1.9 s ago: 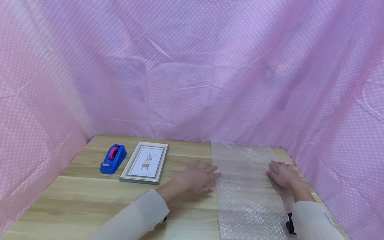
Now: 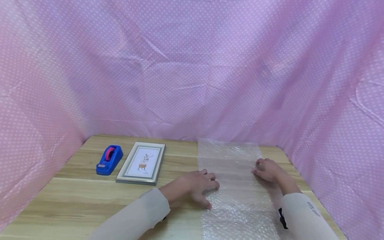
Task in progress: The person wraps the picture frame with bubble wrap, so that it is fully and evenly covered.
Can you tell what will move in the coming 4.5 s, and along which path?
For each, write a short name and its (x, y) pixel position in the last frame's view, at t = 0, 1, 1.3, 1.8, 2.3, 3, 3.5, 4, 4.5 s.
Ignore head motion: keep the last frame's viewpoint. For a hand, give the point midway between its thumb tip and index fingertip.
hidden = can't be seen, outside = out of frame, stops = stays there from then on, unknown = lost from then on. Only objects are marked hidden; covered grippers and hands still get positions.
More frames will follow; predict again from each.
clear bubble wrap sheet: (235, 183) (217, 181) (215, 181) (213, 182) stops
left hand: (215, 201) (195, 199) (192, 200) (190, 204) (192, 208) (197, 213) (197, 212) (198, 212) (195, 199)
right hand: (255, 169) (236, 171) (232, 171) (228, 169) (225, 167) (226, 167) (236, 171) (242, 179) (242, 179)

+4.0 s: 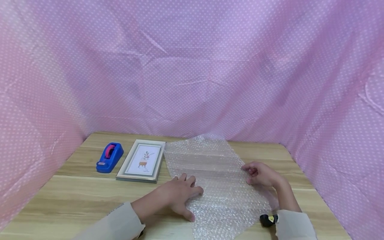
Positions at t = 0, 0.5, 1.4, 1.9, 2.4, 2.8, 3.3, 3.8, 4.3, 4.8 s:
left hand: (198, 210) (196, 198) (142, 139) (138, 141) (137, 144) (136, 145) (135, 144) (135, 140) (132, 132) (134, 125)

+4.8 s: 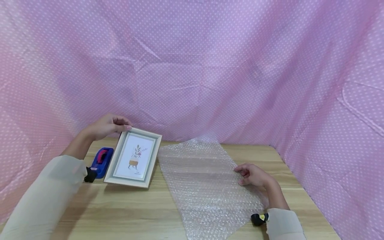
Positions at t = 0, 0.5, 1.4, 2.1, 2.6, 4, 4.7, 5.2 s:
picture frame with plant print: (135, 157) (146, 152) (187, 157) (205, 171) (204, 173) (204, 179) stops
left hand: (128, 129) (137, 122) (177, 128) (195, 142) (195, 148) (194, 157) (190, 160) (189, 162)

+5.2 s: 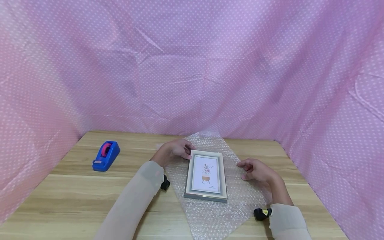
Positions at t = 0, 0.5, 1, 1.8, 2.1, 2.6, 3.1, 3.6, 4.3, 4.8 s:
right hand: (239, 174) (239, 174) (239, 174) (240, 171) (247, 170) (255, 176) (256, 176) (251, 175) (220, 169) (207, 174)

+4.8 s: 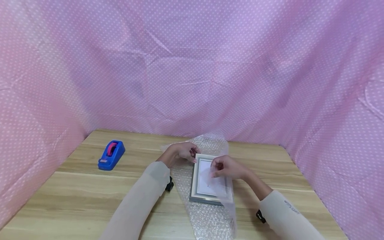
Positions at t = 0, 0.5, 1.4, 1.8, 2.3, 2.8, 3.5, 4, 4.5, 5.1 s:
left hand: (197, 161) (197, 161) (195, 159) (194, 178) (195, 185) (196, 185) (192, 179) (172, 146) (172, 153) (200, 165)
right hand: (211, 176) (207, 181) (207, 182) (207, 182) (212, 179) (221, 165) stops

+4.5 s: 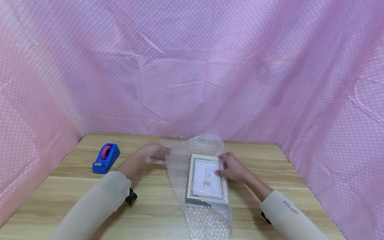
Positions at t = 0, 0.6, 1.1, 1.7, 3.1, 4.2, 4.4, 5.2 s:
left hand: (167, 154) (195, 166) (202, 174) (203, 177) stops
right hand: (217, 165) (217, 165) (217, 165) (217, 164) (214, 159) (215, 156) (214, 154) (222, 162)

